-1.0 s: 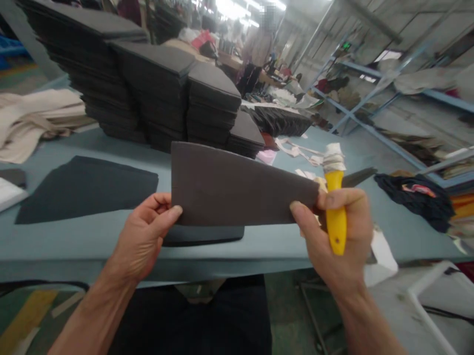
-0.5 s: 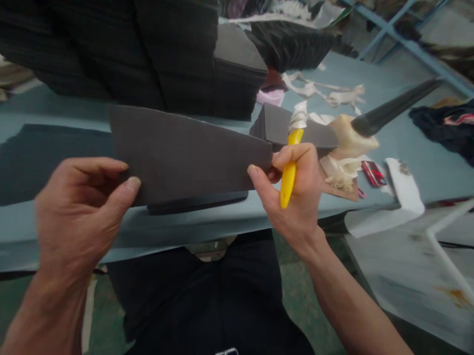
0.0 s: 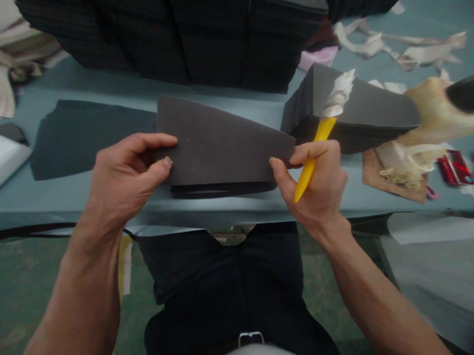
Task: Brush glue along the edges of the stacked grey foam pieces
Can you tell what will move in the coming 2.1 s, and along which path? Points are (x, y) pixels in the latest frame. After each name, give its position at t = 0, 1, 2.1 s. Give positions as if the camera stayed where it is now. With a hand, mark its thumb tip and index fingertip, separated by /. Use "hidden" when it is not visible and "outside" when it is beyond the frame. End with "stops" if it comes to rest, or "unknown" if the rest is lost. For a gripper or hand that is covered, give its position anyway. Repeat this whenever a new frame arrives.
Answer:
yellow-handled glue brush: (323, 134) (316, 131) (313, 135)
left hand: (173, 162)/(177, 141) (179, 159)/(183, 149) (185, 156)/(189, 153)

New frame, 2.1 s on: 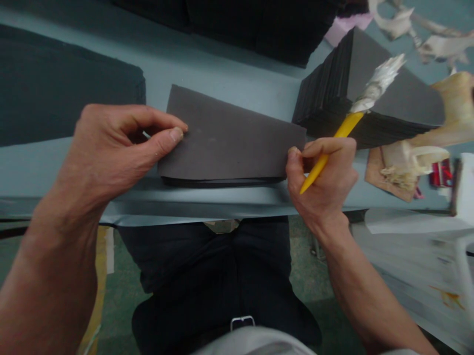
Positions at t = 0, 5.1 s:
yellow-handled glue brush: (350, 123) (318, 144)
left hand: (182, 133)/(186, 130) (185, 145)/(178, 132)
right hand: (293, 151)/(302, 158) (288, 161)/(288, 162)

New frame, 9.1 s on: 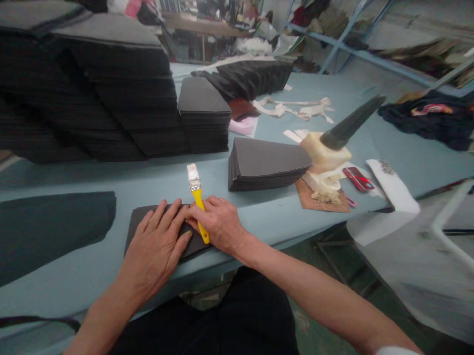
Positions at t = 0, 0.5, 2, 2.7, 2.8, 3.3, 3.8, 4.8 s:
yellow-handled glue brush: (199, 202) (196, 200) (293, 221) (326, 160) (325, 160) (310, 155) (305, 153) (347, 158)
stack of grey foam pieces: (267, 164) (267, 164) (267, 164) (267, 161) (267, 161) (259, 154) (257, 153) (262, 159)
left hand: (186, 234)/(188, 209) (185, 232)/(186, 208) (221, 233)/(216, 203) (257, 184)/(261, 186) (256, 185)/(261, 184) (249, 178)/(252, 176) (283, 188)/(279, 181) (249, 142)/(260, 145)
right hand: (184, 218)/(188, 214) (183, 214)/(189, 213) (276, 228)/(271, 232) (292, 167)/(302, 159) (291, 166)/(302, 157) (280, 161)/(291, 152) (279, 161)/(286, 153) (366, 142)/(332, 154)

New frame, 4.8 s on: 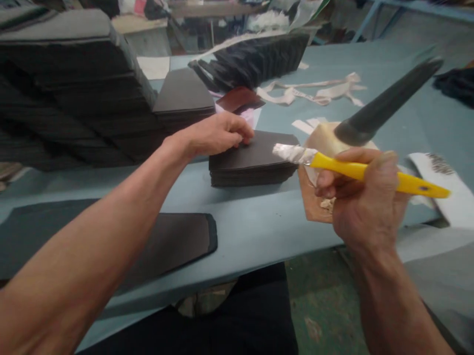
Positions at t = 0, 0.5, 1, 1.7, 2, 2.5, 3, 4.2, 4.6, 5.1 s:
yellow-handled glue brush: (355, 171) (289, 195) (239, 214) (57, 259) outside (7, 230) outside (169, 217) (189, 217) (210, 218)
dark tapered fabric piece: (33, 227) (33, 227) (26, 246) outside outside outside outside (128, 261) (150, 252) (159, 246)
left hand: (236, 143)/(251, 145) (179, 133)/(186, 135) (73, 247)/(64, 238) (15, 252)/(36, 259) outside outside/(34, 261) outside/(28, 275) (85, 265)/(89, 256) (105, 263)/(112, 253) (111, 257)/(108, 245)

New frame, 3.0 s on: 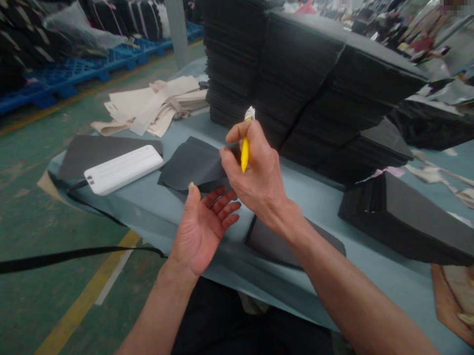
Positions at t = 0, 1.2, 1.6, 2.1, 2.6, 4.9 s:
yellow-handled glue brush: (247, 141) (395, 232) (391, 240) (384, 247) (392, 253) (391, 257)
dark tapered fabric piece: (204, 170) (309, 237) (309, 238) (301, 234) (302, 233) (291, 227)
left hand: (191, 177)/(221, 191) (266, 213)/(257, 205) (266, 218)/(262, 212) (262, 215)/(263, 203) (265, 217)/(267, 204) unknown
right hand: (223, 150)/(223, 143) (355, 236)/(368, 232) (354, 243)/(367, 242) (347, 250)/(358, 252) (355, 252)/(367, 261) (353, 254)/(364, 261)

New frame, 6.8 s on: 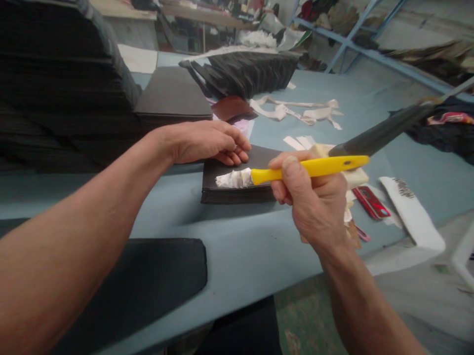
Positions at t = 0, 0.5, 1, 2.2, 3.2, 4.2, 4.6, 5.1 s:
yellow-handled glue brush: (293, 171) (251, 158) (248, 159) (356, 156) (357, 151) (269, 99) (252, 96) (235, 99)
left hand: (238, 152)/(251, 155) (238, 156)/(252, 160) (238, 150)/(253, 160) (237, 144)/(244, 150) (236, 147)/(245, 152) (243, 169)/(251, 172) (241, 173)/(249, 168) (242, 174)/(251, 169)
right hand: (285, 153)/(269, 169) (230, 149)/(235, 169) (226, 153)/(231, 170) (349, 145)/(334, 166) (351, 137)/(332, 159) (264, 72)/(258, 108) (243, 70)/(243, 105) (221, 81)/(229, 112)

